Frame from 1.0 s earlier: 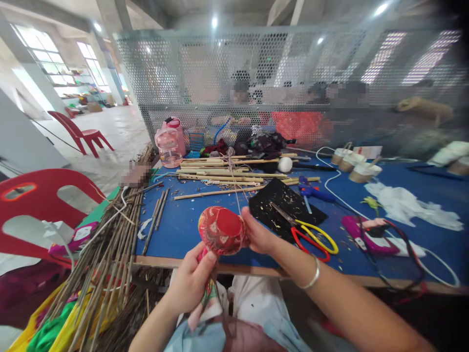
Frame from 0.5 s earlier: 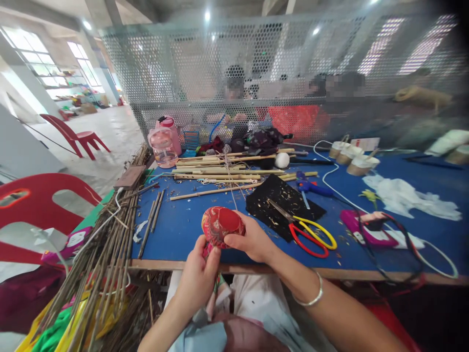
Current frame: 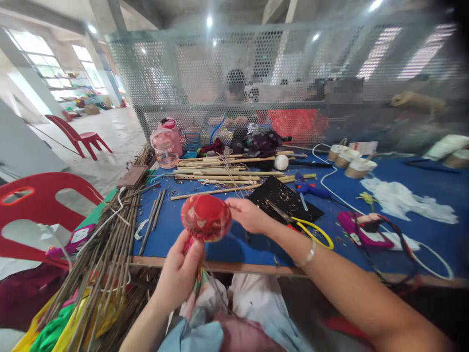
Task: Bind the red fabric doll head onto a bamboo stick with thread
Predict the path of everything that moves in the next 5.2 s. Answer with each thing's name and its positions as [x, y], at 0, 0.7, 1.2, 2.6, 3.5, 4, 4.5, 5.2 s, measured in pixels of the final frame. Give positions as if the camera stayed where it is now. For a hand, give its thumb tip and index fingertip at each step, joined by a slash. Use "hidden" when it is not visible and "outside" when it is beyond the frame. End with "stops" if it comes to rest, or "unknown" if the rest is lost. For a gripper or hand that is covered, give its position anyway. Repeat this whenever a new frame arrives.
red fabric doll head on bamboo stick: [206, 220] [212, 220] [211, 221] [210, 208] [222, 208] [243, 219] [238, 214] [223, 212]
short binding thread: hidden [223, 239] [233, 217] [226, 230] [230, 233] [232, 231] [235, 229] [218, 229]
left hand: [207, 243]/[211, 239] [210, 235]/[209, 239] [209, 233]/[207, 238] [204, 221]/[201, 229] [216, 221]/[219, 222] [237, 233]/[237, 238] [231, 220]/[230, 234] [217, 230]/[222, 228]
right hand: [221, 214]/[230, 215] [255, 222]/[263, 252] [270, 159]/[279, 192] [240, 230]/[246, 246] [239, 229]/[240, 224] [227, 238]/[222, 224] [241, 228]/[249, 248] [219, 233]/[229, 249]

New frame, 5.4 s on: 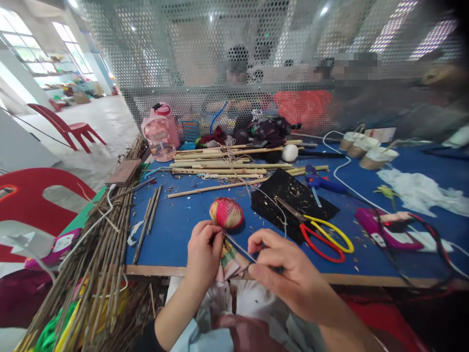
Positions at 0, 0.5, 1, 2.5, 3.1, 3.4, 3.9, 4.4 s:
short binding thread: [238, 246] [205, 274] [206, 253] hidden [220, 231] [228, 236] [221, 224] [220, 222]
left hand: [221, 233]/[225, 233] [219, 236]/[223, 236] [211, 234]/[213, 237] [219, 254]/[245, 247] [219, 235]/[223, 236] [231, 265]/[242, 272] [216, 224]/[222, 221] [218, 224]/[220, 227]
right hand: [250, 264]/[271, 288] [223, 348]/outside [219, 234]/[214, 236] [226, 226]/[219, 238] [226, 225]/[219, 235] [225, 227]/[220, 233] [233, 223]/[231, 217] [232, 221]/[229, 204]

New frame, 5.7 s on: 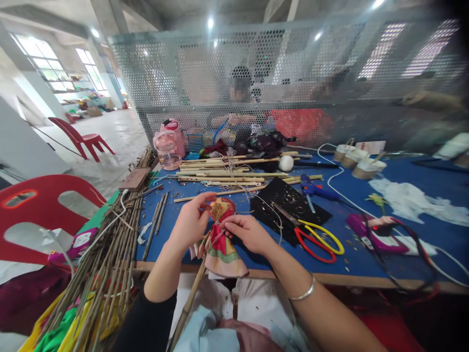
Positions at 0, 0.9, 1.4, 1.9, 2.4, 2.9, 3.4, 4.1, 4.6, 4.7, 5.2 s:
red fabric doll head on bamboo stick: [222, 213] [228, 209] [232, 209] [231, 210] [227, 214] [226, 213] [229, 216] [230, 213] [230, 211] [232, 210] [234, 211]
short binding thread: [218, 231] [224, 219] [226, 220] [232, 218] [231, 226] [229, 223] [226, 226] [227, 227] [230, 229] stops
left hand: [207, 213]/[219, 198] [225, 216]/[227, 218] [225, 212]/[226, 221] [233, 217]/[230, 215] [213, 212]/[216, 217] [212, 210]/[214, 216] [218, 216]/[218, 224] [231, 233]/[230, 210] [224, 227]/[232, 215] [226, 227]/[231, 211] [232, 229]/[237, 217]
right hand: [224, 226]/[219, 229] [226, 217]/[228, 223] [230, 223]/[230, 228] [232, 221]/[230, 226] [241, 231]/[245, 243] [243, 223]/[247, 236] [234, 223]/[240, 235] [231, 220]/[226, 230] [231, 230]/[229, 227] [233, 230]/[231, 226] [234, 234]/[235, 232]

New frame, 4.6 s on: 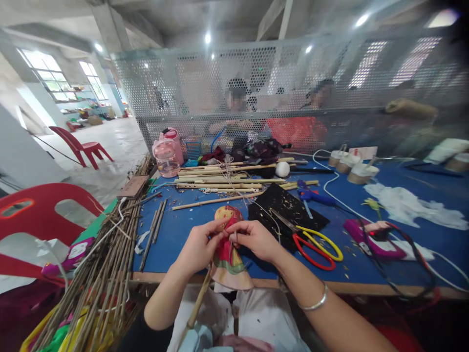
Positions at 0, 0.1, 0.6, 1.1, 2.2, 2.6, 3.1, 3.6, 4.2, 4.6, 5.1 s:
red fabric doll head on bamboo stick: [228, 218] [230, 217] [232, 217] [229, 216] [230, 218] [230, 219] [232, 224] [233, 225] [233, 209] [229, 205] [229, 210]
short binding thread: [228, 236] [229, 233] [230, 236] [226, 227] [227, 234] [224, 231] [229, 236] [228, 236] [232, 224] [229, 218] [229, 221]
blue hot glue gun: [311, 195] [311, 195] [311, 195] [311, 195] [311, 195] [311, 195] [311, 195] [311, 195] [305, 190] [316, 185] [330, 178]
short bamboo stick: [296, 185] [296, 185] [296, 185] [296, 185] [296, 185] [296, 185] [296, 185] [296, 185] [296, 185] [281, 177] [305, 196]
left hand: [222, 234]/[230, 221] [224, 233]/[229, 218] [229, 236]/[235, 224] [226, 231]/[228, 220] [230, 235]/[232, 237] [222, 230]/[224, 234] [206, 236]/[207, 242] [208, 223]/[210, 224] [229, 221]/[233, 224] [228, 213]/[230, 223] [232, 221]/[231, 227]
right hand: [228, 237]/[226, 234] [230, 237]/[229, 232] [231, 241]/[233, 239] [232, 226]/[226, 227] [230, 232]/[224, 231] [230, 231]/[225, 231] [251, 235]/[253, 245] [260, 234]/[267, 215] [310, 196]/[309, 190] [309, 190]/[308, 187] [321, 181]/[306, 185]

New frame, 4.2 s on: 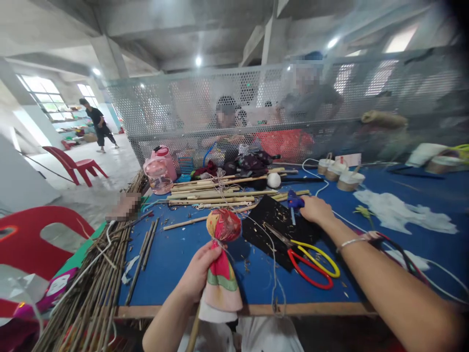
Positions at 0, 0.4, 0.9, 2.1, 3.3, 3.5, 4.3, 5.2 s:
red fabric doll head on bamboo stick: [224, 228] [220, 224] [220, 228] [222, 227] [217, 228] [215, 229] [211, 228] [210, 229]
short binding thread: [222, 245] [219, 238] [219, 242] [217, 243] [213, 245] [212, 245] [209, 245] [206, 239]
long twine strand: [273, 247] [273, 247] [273, 247] [273, 247] [273, 247] [273, 247] [273, 247] [258, 244]
blue hot glue gun: [296, 201] [302, 199] [313, 193] [262, 251] [301, 191] [304, 186] [295, 198] [308, 204]
short bamboo stick: [286, 196] [268, 193] [285, 218] [285, 218] [300, 199] stops
left hand: [219, 243]/[224, 245] [218, 234]/[221, 244] [222, 242]/[222, 248] [227, 253]/[218, 250] [218, 249]/[213, 250] [216, 248]/[212, 250] [213, 250]/[210, 248] [212, 246]/[204, 236]
right hand: [302, 208]/[301, 201] [297, 205]/[296, 201] [306, 197]/[293, 199] [265, 262]/[255, 245] unknown

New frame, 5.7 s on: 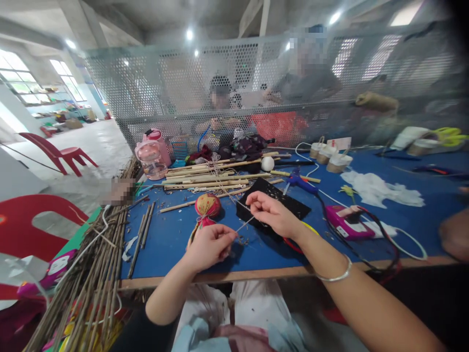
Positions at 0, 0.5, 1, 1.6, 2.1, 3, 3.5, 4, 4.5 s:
long twine strand: [245, 223] [230, 233] [221, 227] [199, 207] [194, 205] [200, 193] [194, 195] [201, 186] [197, 198]
left hand: [239, 232]/[236, 240] [228, 251]/[229, 264] [209, 231]/[210, 242] [203, 213]/[202, 218] [193, 212]/[191, 216] [197, 203]/[195, 200] [196, 196]/[192, 197] [201, 201]/[195, 187] [199, 199]/[199, 193]
right hand: [251, 214]/[248, 209] [233, 252]/[228, 217] [232, 225]/[232, 230] [210, 201]/[202, 196] [203, 202]/[199, 199] [211, 188]/[206, 184] [200, 202]/[200, 194] [213, 179]/[212, 187] [203, 204]/[203, 212]

